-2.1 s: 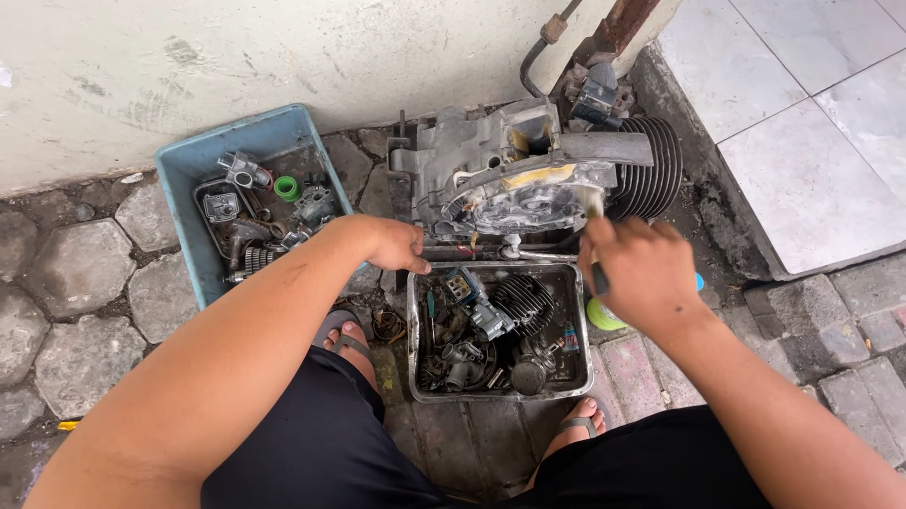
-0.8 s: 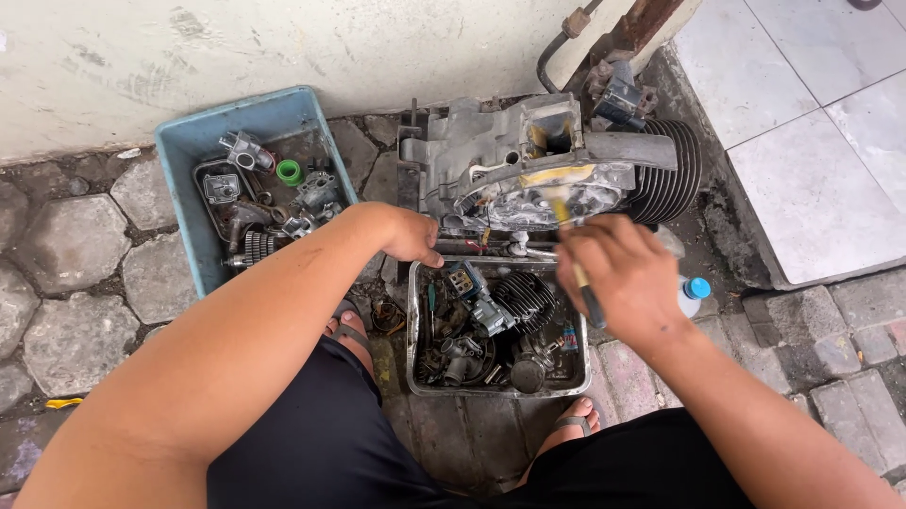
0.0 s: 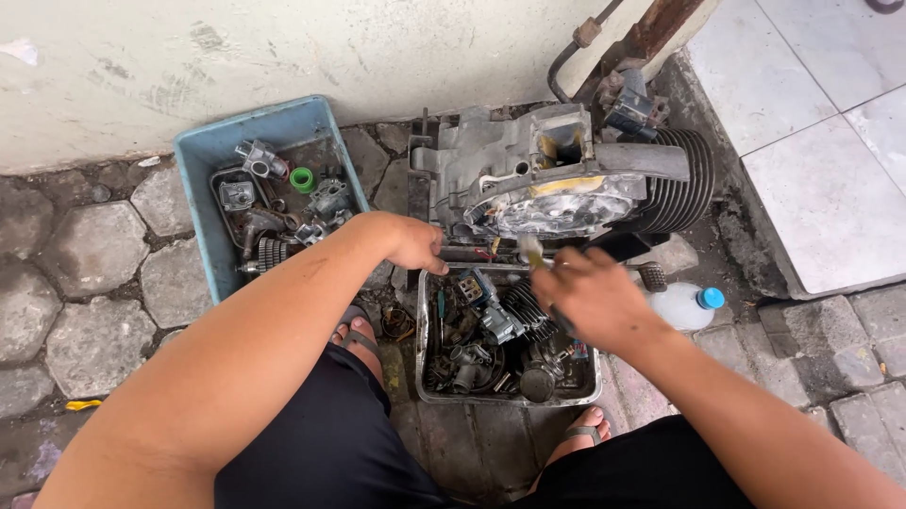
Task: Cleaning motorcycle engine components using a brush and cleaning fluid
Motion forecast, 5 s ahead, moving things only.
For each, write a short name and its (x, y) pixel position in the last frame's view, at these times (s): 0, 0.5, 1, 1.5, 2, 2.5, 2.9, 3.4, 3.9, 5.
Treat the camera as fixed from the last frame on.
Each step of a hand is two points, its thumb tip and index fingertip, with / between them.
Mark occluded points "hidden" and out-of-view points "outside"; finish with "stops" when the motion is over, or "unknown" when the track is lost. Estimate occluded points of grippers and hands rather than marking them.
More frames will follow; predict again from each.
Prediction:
wooden paintbrush with black handle tip: (544, 280) (553, 269) (526, 271) (570, 243) (532, 255) (564, 270) (585, 263) (577, 266) (636, 266) (527, 271)
right hand: (541, 290)/(541, 279) (539, 269)/(550, 262) (520, 290)/(521, 286) (555, 231)/(547, 221) (534, 267)/(539, 262) (557, 280)/(562, 273) (576, 269)/(591, 264) (564, 272)/(573, 270) (623, 259)/(628, 261) (531, 283)/(533, 282)

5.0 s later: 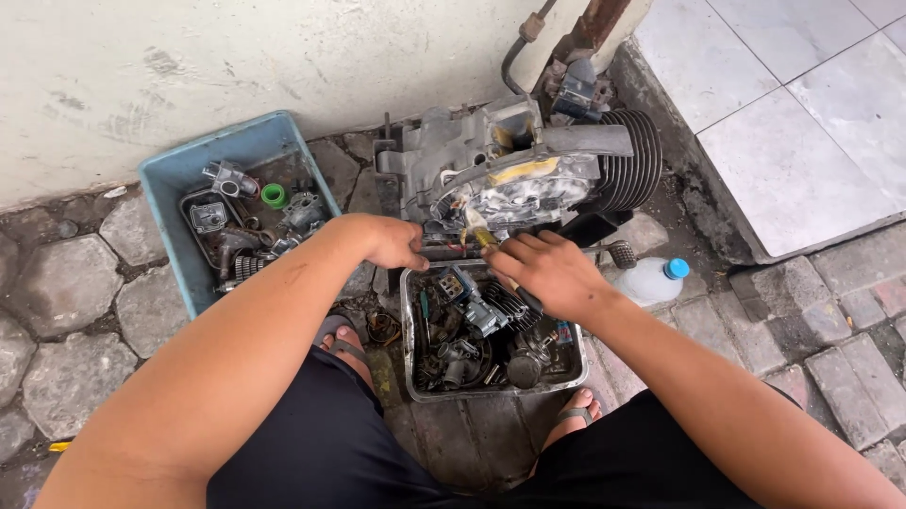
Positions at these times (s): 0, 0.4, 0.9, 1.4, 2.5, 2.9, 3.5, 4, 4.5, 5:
wooden paintbrush with black handle tip: (494, 256) (504, 248) (561, 229) (495, 263) (475, 258) (488, 245) (484, 259) (526, 248) (534, 254) (545, 252)
right hand: (499, 267)/(502, 266) (503, 262)/(510, 260) (551, 234)/(554, 213) (508, 279)/(509, 273) (476, 267)/(483, 257) (490, 271)/(490, 260) (498, 284)/(491, 270) (524, 272)/(525, 253) (528, 264)/(534, 259) (533, 253)/(542, 251)

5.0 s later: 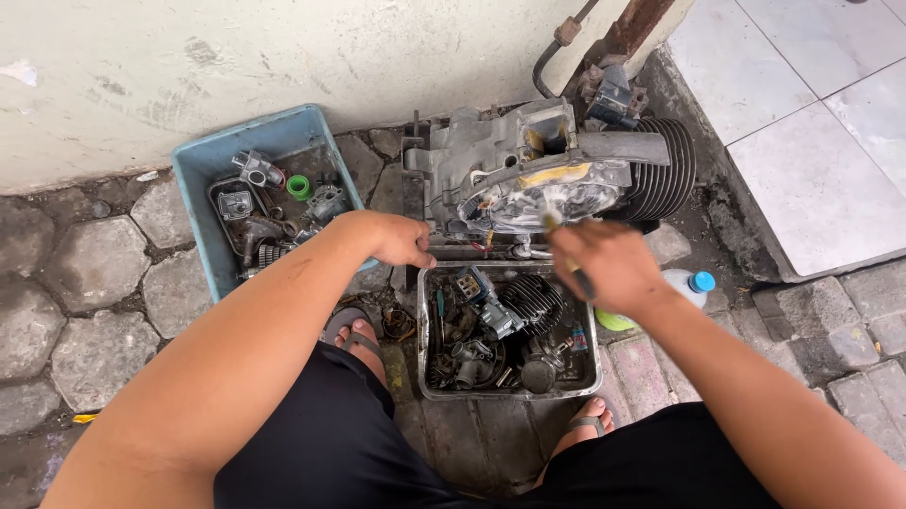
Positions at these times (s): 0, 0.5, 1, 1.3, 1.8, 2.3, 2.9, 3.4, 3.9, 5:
wooden paintbrush with black handle tip: (568, 257) (518, 289) (411, 315) (411, 305) (476, 294) (523, 313) (676, 229) (653, 244) (605, 264) (622, 271)
square metal engine cover with blue gasket: hidden (350, 245) (350, 245) (350, 245) (354, 241) (347, 212) (487, 219) (496, 242) (537, 240) (517, 245)
left hand: (434, 266)/(421, 247) (358, 250)/(347, 242) (227, 289)/(205, 283) (253, 250)/(255, 223) (362, 254)/(344, 240) (333, 245)/(322, 206) (488, 265)/(437, 203) (492, 280)/(494, 187) (522, 280)/(533, 189) (499, 279)/(525, 192)
right hand: (556, 258)/(565, 256) (506, 310)/(508, 295) (407, 334)/(410, 325) (415, 321)/(414, 315) (513, 295)/(468, 301) (537, 322)/(504, 326) (660, 246)/(625, 199) (635, 245)/(648, 229) (575, 252)/(581, 253) (589, 277)/(587, 270)

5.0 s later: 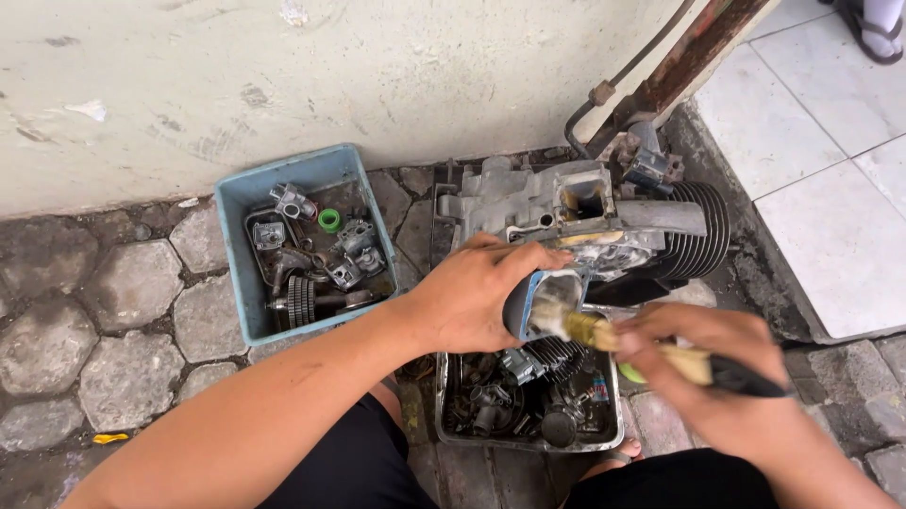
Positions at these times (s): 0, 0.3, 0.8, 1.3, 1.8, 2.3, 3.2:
wooden paintbrush with black handle tip: (658, 353) (690, 307) (655, 318) (635, 320) (665, 312) (647, 300) (666, 318)
square metal engine cover with blue gasket: (546, 304) (540, 297) (536, 299) (530, 295) (524, 295) (535, 310) (605, 383)
left hand: (530, 341)/(560, 261) (529, 349)/(542, 254) (527, 350)/(538, 257) (524, 348)/(531, 253) (514, 343)/(523, 258) (520, 358)/(538, 271) (573, 422)/(624, 349)
right hand: (626, 356)/(623, 349) (670, 302)/(671, 297) (625, 345)/(630, 316) (618, 336)/(616, 318) (664, 321)/(668, 333) (635, 288)/(630, 297) (653, 330)/(655, 314)

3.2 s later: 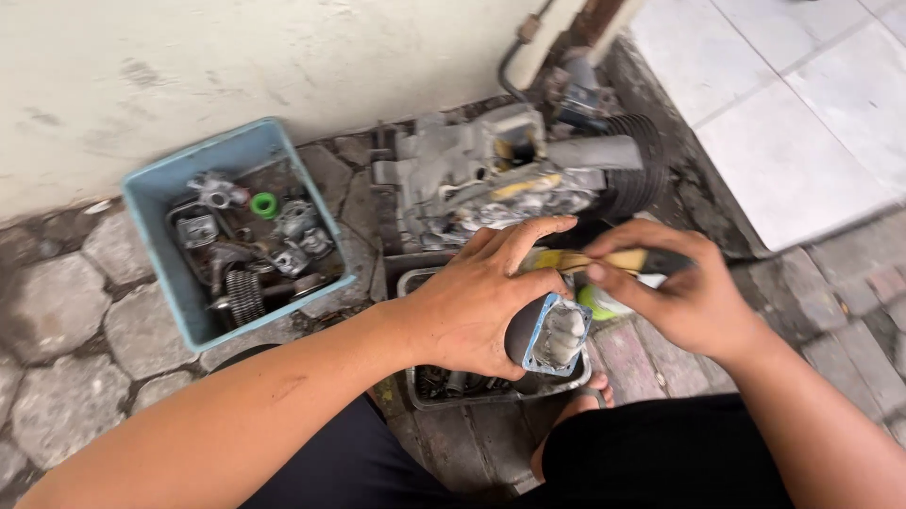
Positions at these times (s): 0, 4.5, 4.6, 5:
wooden paintbrush with black handle tip: (602, 260) (307, 218) (322, 235) (328, 242)
square metal engine cover with blue gasket: (549, 335) (303, 311) (309, 315) (329, 330)
plastic bottle with blue cap and green base: (612, 298) hidden hidden (536, 229)
left hand: (523, 379)/(565, 298) (362, 351)/(323, 271) (370, 364)/(331, 287) (366, 374)/(335, 296)

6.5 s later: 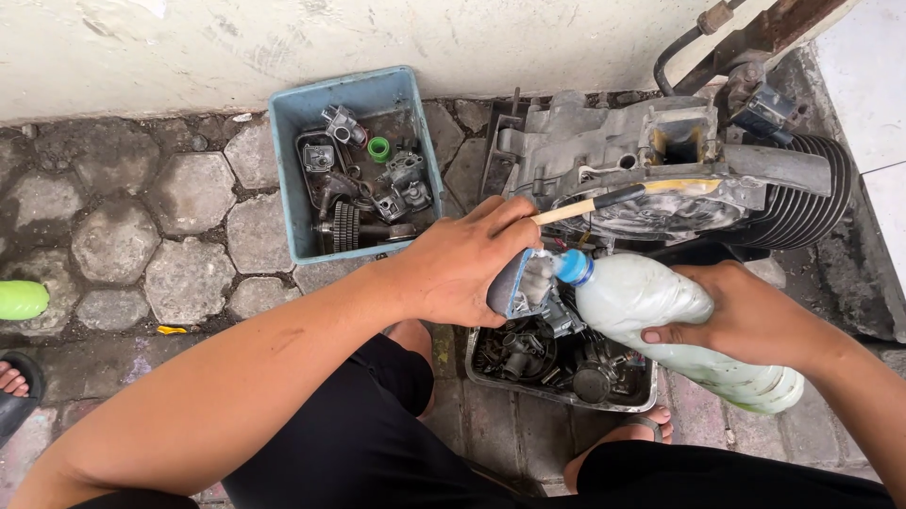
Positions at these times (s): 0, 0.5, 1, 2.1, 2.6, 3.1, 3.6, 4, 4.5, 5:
wooden paintbrush with black handle tip: (556, 215) (554, 208) (485, 148) (471, 161) (470, 160) (479, 172) (492, 181) (520, 191) (543, 212) (539, 204)
square metal engine cover with blue gasket: (521, 283) (520, 278) (516, 226) (516, 229) (512, 230) (514, 240) (517, 249) (518, 267) (517, 293) (515, 284)
plastic bottle with blue cap and green base: (678, 328) (672, 327) (670, 311) (661, 316) (678, 308) (670, 311) (658, 323) (652, 325) (653, 313) (660, 305)
left hand: (501, 328)/(530, 247) (498, 322)/(525, 241) (529, 266)/(498, 202) (533, 252)/(489, 212) (529, 257)/(488, 211) (537, 269)/(493, 226) (538, 290)/(500, 229) (524, 310)/(507, 239) (510, 329)/(520, 255) (509, 323)/(512, 248)
right hand: (648, 344)/(637, 293) (649, 345)/(644, 288) (650, 339)/(651, 289) (642, 343)/(651, 286) (648, 332)/(664, 290) (645, 343)/(661, 298) (642, 353)/(649, 297) (636, 351)/(654, 310) (635, 339)/(651, 296) (639, 326)/(669, 296)

